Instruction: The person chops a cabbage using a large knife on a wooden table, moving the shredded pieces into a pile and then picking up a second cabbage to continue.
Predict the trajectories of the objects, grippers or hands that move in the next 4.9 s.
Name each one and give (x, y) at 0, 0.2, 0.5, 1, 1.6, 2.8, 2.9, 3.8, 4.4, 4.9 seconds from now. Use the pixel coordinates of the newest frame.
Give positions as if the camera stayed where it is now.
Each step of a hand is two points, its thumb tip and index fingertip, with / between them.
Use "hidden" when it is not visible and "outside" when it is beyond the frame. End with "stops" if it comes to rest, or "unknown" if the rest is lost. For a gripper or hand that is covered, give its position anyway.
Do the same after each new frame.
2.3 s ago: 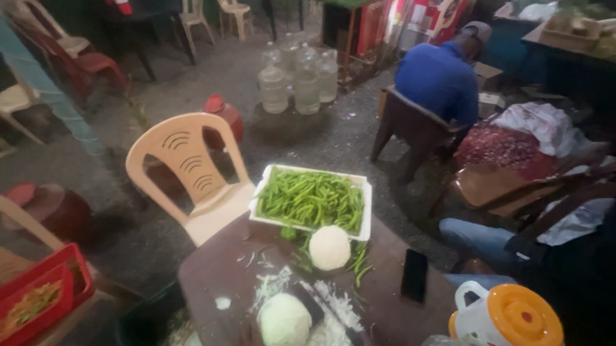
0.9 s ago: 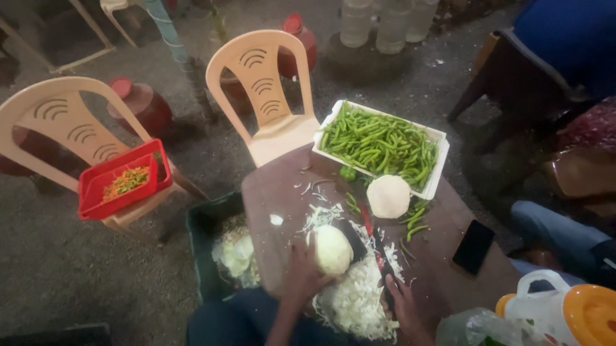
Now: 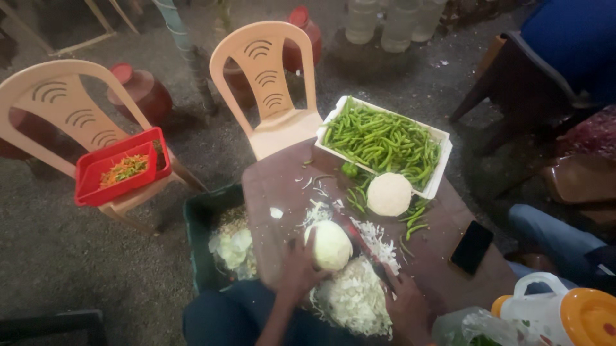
large knife with black handle: (364, 247) (363, 241) (372, 244) (393, 239) (334, 234) (326, 230) (326, 229) (327, 240) (334, 242) (331, 235)
left hand: (333, 273)/(311, 226) (333, 275)/(311, 227) (334, 267)/(309, 226) (308, 230)/(307, 222) (308, 228)/(308, 227) (309, 231)/(311, 231) (309, 232)/(311, 232) (317, 229)/(310, 234) (312, 225)/(307, 229) (315, 223)/(309, 226)
right hand: (384, 284)/(389, 263) (383, 280)/(391, 264) (374, 286)/(386, 274) (387, 243)/(380, 251) (350, 279)/(356, 271) (346, 265)/(355, 260) (344, 260)/(353, 255) (348, 267)/(353, 259) (353, 280)/(358, 264) (348, 274)/(353, 263)

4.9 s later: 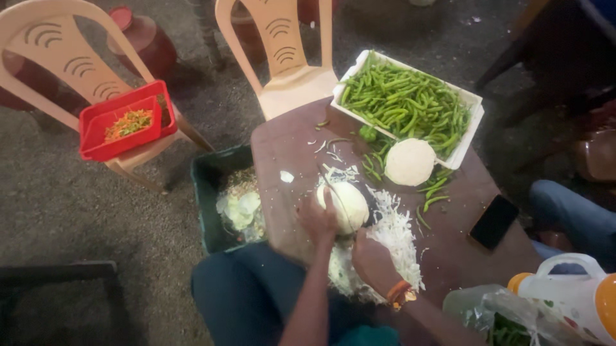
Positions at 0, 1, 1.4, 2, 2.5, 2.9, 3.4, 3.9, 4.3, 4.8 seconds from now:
large knife with black handle: (342, 206) (345, 216) (341, 216) (361, 161) (348, 144) (309, 113) (286, 111) (381, 177) (382, 224) (386, 223)
pale cabbage chunk: (343, 207) (333, 212) (328, 216) (329, 221) (332, 221) (331, 219) (333, 221) (329, 203) (360, 207) (362, 205)
pale cabbage wedge: hidden (355, 195) (355, 195) (351, 189) (348, 186) (315, 161) (299, 151) (293, 147) stops
left hand: (326, 192)/(319, 195) (328, 192)/(320, 191) (329, 201)/(316, 194) (330, 203)/(317, 199) (323, 202)/(322, 200) (321, 202)/(319, 199) (328, 204)/(320, 200) (341, 212)/(325, 191) (358, 220)/(359, 198) (369, 215)/(377, 204)
right hand: (357, 246)/(362, 234) (356, 254)/(362, 240) (346, 265)/(358, 252) (347, 208)/(371, 194) (340, 200)/(365, 180) (311, 160)/(320, 144) (303, 156)/(305, 132) (367, 232)/(374, 223) (379, 266)/(379, 264) (390, 252)/(399, 252)

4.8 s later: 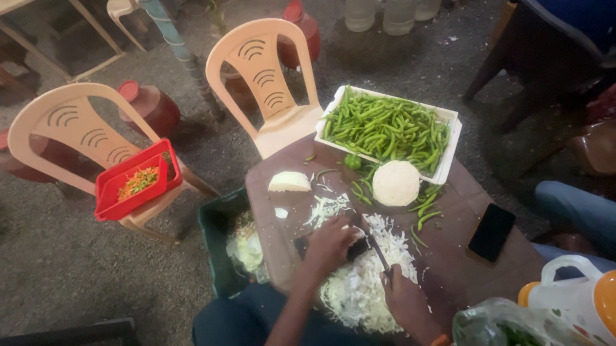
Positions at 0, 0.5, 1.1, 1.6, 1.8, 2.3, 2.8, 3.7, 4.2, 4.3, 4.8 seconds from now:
large knife with black handle: (375, 248) (369, 248) (365, 240) (365, 241) (364, 242) (363, 241) (364, 246) (357, 236) (360, 249) stops
left hand: (350, 243)/(356, 231) (350, 242)/(357, 242) (346, 243)/(352, 241) (352, 242)/(355, 241) (353, 239)/(356, 241) (351, 237)/(350, 238) (350, 238)/(351, 237) (348, 241)/(349, 240) (347, 243)/(350, 243) (347, 243)/(347, 245) (344, 241)/(345, 243)
right hand: (383, 278)/(393, 276) (377, 275)/(386, 273) (372, 263)/(380, 255) (368, 264)/(377, 254) (372, 266)/(381, 266) (372, 269)/(381, 262) (372, 272)/(381, 269) (362, 266)/(372, 251) (369, 274)/(377, 269) (363, 270)/(371, 257) (371, 276)/(381, 274)

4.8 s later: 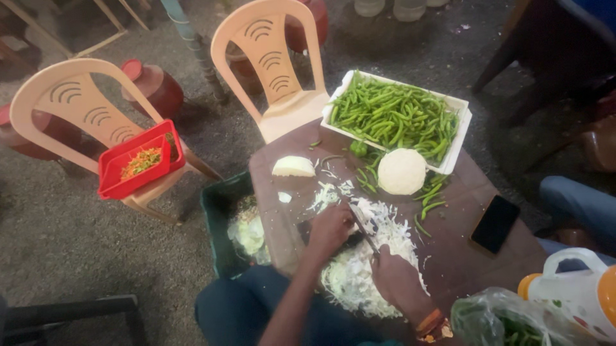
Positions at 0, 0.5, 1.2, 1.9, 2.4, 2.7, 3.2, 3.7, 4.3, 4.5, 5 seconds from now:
large knife with black handle: (364, 232) (362, 227) (362, 229) (363, 233) (359, 233) (362, 244) (355, 233) (378, 245) (380, 249) (375, 245) (372, 245)
left hand: (349, 224)/(350, 226) (347, 225)/(350, 227) (348, 222)/(350, 223) (348, 220)/(350, 221) (346, 226)/(348, 223) (346, 225)/(347, 226) (347, 230)/(345, 228) (348, 231)/(344, 227) (340, 243)/(341, 225) (341, 241)/(338, 219) (345, 237)/(338, 219)
right hand: (374, 259)/(384, 258) (367, 248)/(375, 245) (371, 254)/(380, 252) (371, 261)/(382, 259) (362, 251)/(371, 243) (369, 271)/(379, 269) (362, 258)/(370, 246) (384, 286)/(394, 282) (384, 285)/(392, 281) stops

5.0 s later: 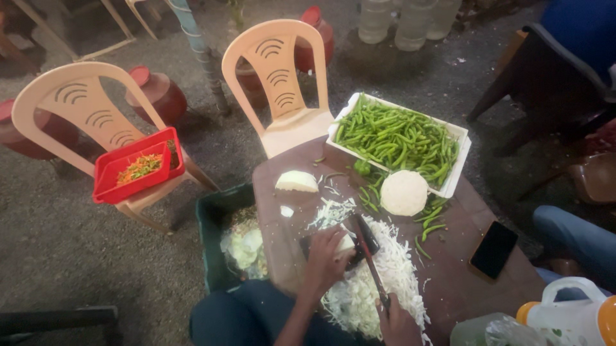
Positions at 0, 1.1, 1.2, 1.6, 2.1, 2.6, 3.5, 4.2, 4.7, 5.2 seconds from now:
large knife with black handle: (371, 261) (350, 234) (349, 234) (349, 235) (348, 230) (370, 255) (357, 252) (349, 234) (346, 229) (350, 241)
left hand: (349, 252)/(343, 233) (347, 237)/(350, 238) (347, 236)/(347, 238) (347, 239)/(347, 241) (348, 242)/(347, 244) stops
right hand: (378, 302)/(386, 298) (359, 270)/(367, 259) (357, 268)/(364, 260) (362, 274)/(370, 268) (359, 271)/(371, 260) (375, 290)/(383, 289) (367, 290)/(377, 291) (363, 271)/(372, 265) (357, 272)/(365, 263) (364, 280)/(375, 278)

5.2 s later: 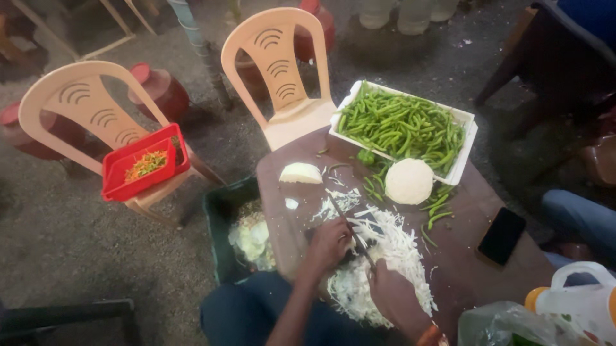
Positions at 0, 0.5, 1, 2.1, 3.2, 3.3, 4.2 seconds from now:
right hand: (369, 273)/(380, 270) (365, 263)/(370, 255) (361, 269)/(368, 261) (372, 278)/(382, 276) (363, 274)/(373, 268) (360, 274)/(368, 259) (358, 264)/(357, 257)

